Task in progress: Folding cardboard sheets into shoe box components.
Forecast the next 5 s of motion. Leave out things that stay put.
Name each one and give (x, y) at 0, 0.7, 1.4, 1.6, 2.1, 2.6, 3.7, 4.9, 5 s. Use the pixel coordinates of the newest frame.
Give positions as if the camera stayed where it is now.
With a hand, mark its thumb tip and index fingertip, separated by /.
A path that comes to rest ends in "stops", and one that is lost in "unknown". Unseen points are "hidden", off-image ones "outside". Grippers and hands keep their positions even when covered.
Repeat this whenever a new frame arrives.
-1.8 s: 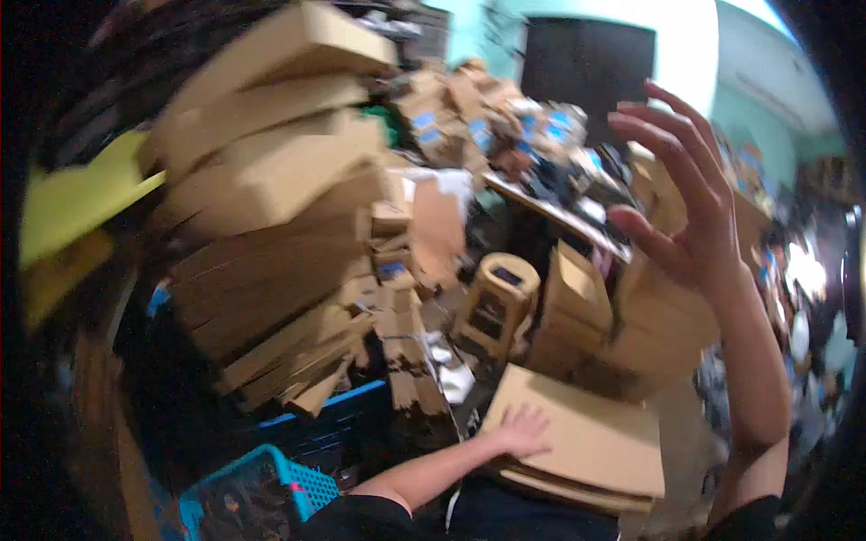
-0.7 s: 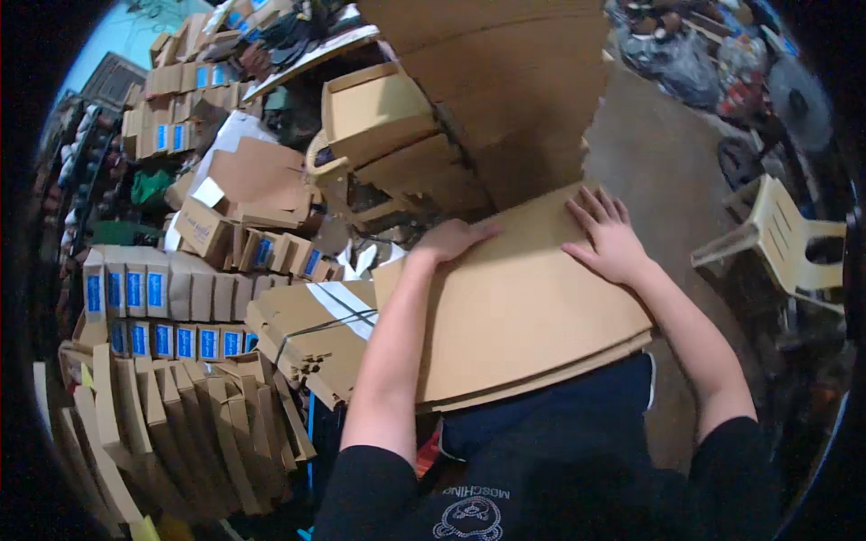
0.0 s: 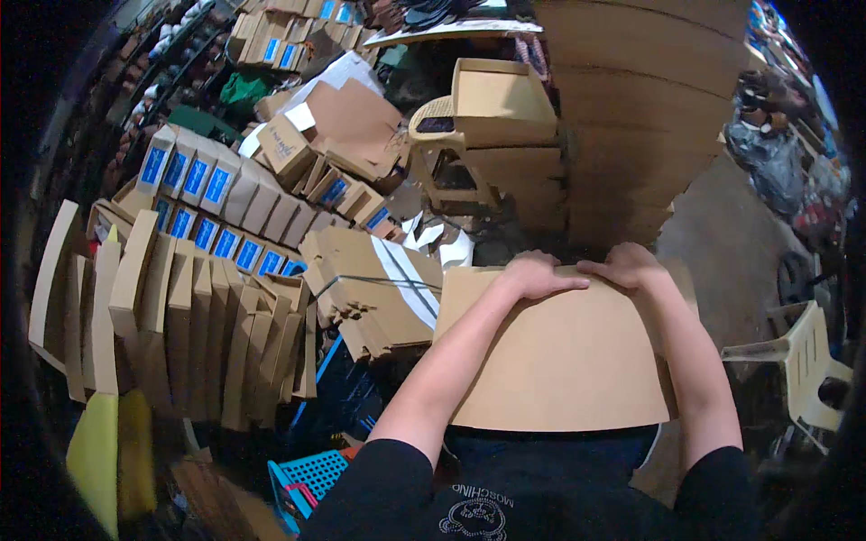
brown cardboard box-lid sheet: (566, 345) (573, 380) (561, 374) (554, 377) (575, 363) (579, 362) (579, 169) (599, 357) (599, 361)
left hand: (588, 286)/(548, 277) (615, 329)/(573, 303) (575, 315)/(544, 296) (572, 316)/(550, 313) (571, 300)/(551, 278) (550, 333)/(547, 274) (355, 205)/(355, 202) (507, 376)/(524, 352) (508, 395)/(527, 357)
right hand: (578, 265)/(616, 279) (611, 302)/(645, 307) (572, 303)/(610, 297) (573, 308)/(609, 304) (615, 307)/(631, 263) (658, 318)/(676, 278) (805, 326)/(745, 250) (670, 403)/(677, 379) (666, 416)/(674, 391)

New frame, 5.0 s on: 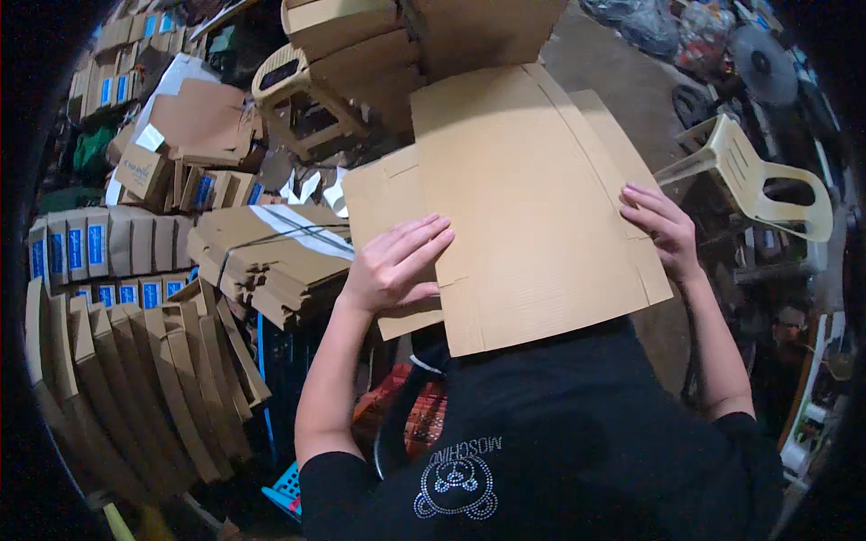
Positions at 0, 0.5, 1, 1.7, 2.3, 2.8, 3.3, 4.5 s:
brown cardboard box-lid sheet: (528, 203) (515, 186) (514, 176) (486, 167) (482, 160) (474, 152) stops
left hand: (450, 281)/(449, 232) (391, 237)/(401, 207) (370, 215)/(354, 199) (450, 264)/(474, 244) (481, 309)/(471, 242) (467, 228)/(459, 230) (474, 236)/(471, 237) (486, 239)/(487, 223)
right hand: (626, 235)/(622, 206) (653, 205)/(632, 184) (656, 169)/(663, 147) (589, 235)/(563, 219) (577, 282)/(565, 222) (555, 201)/(568, 204) (550, 226)/(562, 220) (534, 219)/(526, 207)

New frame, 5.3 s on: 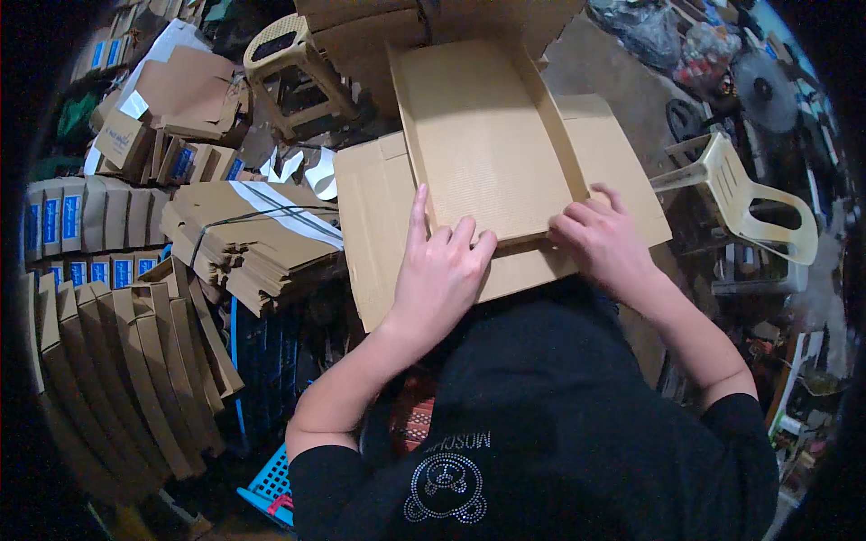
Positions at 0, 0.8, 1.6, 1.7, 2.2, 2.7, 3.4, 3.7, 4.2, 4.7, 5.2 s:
brown cardboard box-lid sheet: (482, 142) (478, 139) (541, 151) (559, 127) (608, 37) (519, 158) (510, 181) (473, 186) (480, 172) (472, 150) (464, 133)
left hand: (473, 248)/(481, 239) (475, 248)/(478, 239) (457, 253)/(476, 222) (496, 298)/(514, 264) (550, 278)/(562, 230) (525, 271)/(543, 222) (388, 183)/(403, 168) (386, 218)/(400, 184) (418, 267)/(417, 243) (410, 209)/(422, 194) (457, 277)/(447, 219)
right hand: (561, 236)/(557, 226) (568, 229)/(555, 218) (623, 180)/(619, 162) (646, 162)/(647, 147) (665, 125)/(672, 101) (539, 252)/(510, 215) (612, 157)/(592, 122) (605, 220)/(584, 210) (597, 209)/(580, 195) (573, 171)/(563, 156) (561, 245)/(544, 194)

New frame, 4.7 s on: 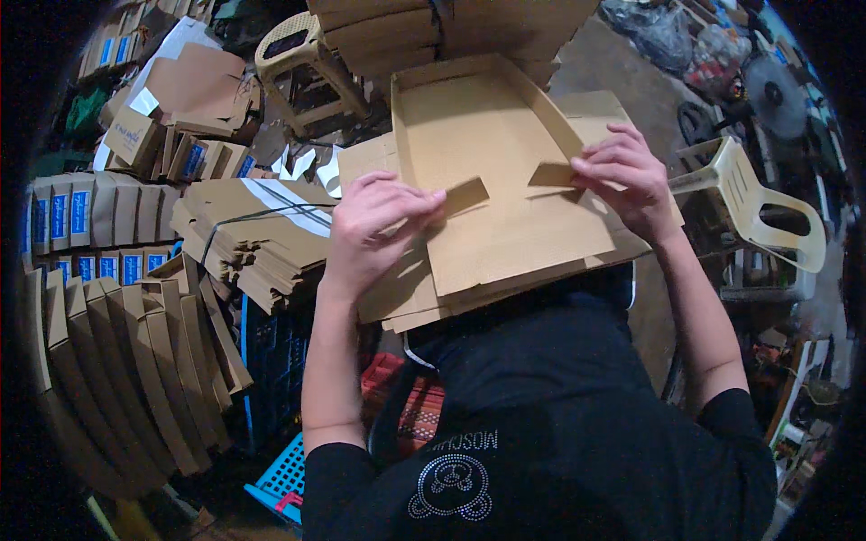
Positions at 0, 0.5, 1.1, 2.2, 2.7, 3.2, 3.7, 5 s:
brown cardboard box-lid sheet: (487, 156) (479, 138) (480, 134) (465, 137) (471, 138) stops
left hand: (425, 212)/(437, 198) (470, 280)/(461, 223) (472, 280)/(460, 213) (465, 209)/(460, 197) (473, 238)/(474, 229) (476, 240)/(474, 228) (470, 238)/(464, 235) (487, 243)/(482, 227)
right hand: (586, 178)/(577, 163) (573, 251)/(558, 200) (565, 255)/(558, 195) (542, 192)/(538, 183) (545, 224)/(531, 208) (552, 223)/(537, 208) (561, 213)/(552, 206) (543, 231)/(541, 222)

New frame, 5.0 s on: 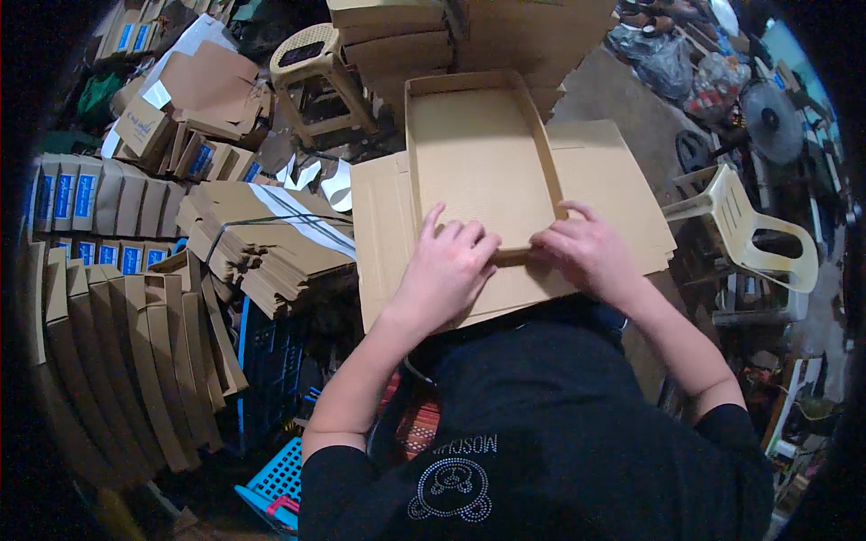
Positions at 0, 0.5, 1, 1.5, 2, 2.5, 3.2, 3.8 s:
brown cardboard box-lid sheet: (480, 165) (474, 185) (475, 186) (471, 190) (473, 186) (465, 178) (379, 83) outside
left hand: (489, 261)/(485, 245) (497, 294)/(499, 280) (504, 296)/(500, 282) (503, 296)/(501, 285) (501, 300)/(500, 283) (487, 281)/(487, 268) (481, 244)/(486, 233) (495, 267)/(478, 221)
right hand: (542, 251)/(540, 242) (552, 250)/(549, 214) (535, 101)/(540, 88) (526, 98)/(520, 91) (485, 96)/(485, 81) (575, 167)/(582, 133) (529, 197)/(524, 182) outside

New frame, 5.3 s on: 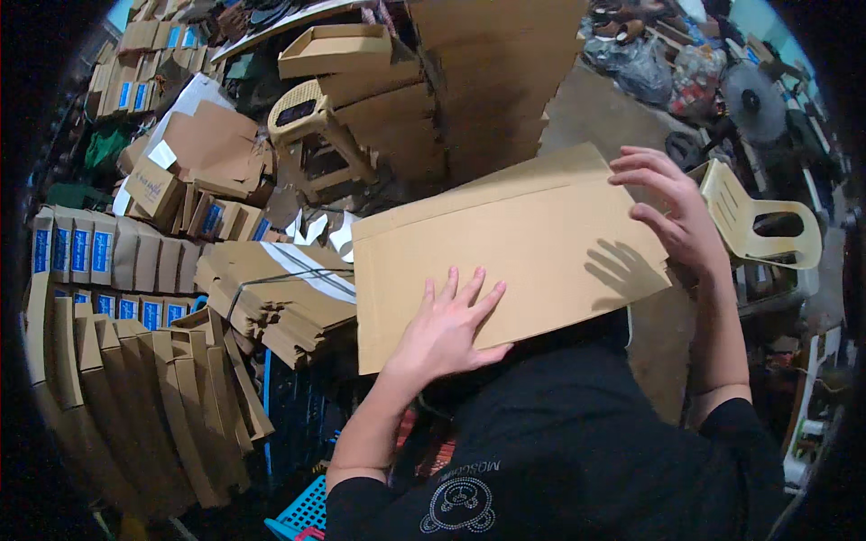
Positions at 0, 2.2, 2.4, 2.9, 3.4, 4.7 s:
brown cardboard box-lid sheet: (501, 257) (528, 241) (525, 237) (523, 240) (520, 236) (430, 130)
left hand: (503, 349)/(501, 280) (413, 288)/(416, 259) (401, 260)/(412, 260) (434, 266)/(426, 256) (454, 288)/(446, 281) (310, 198)/(324, 177)
right hand: (625, 212)/(622, 180) (652, 235)/(636, 226) (649, 223)/(634, 221) (627, 231)/(629, 212) (619, 246)/(616, 226) (570, 110)/(553, 101)

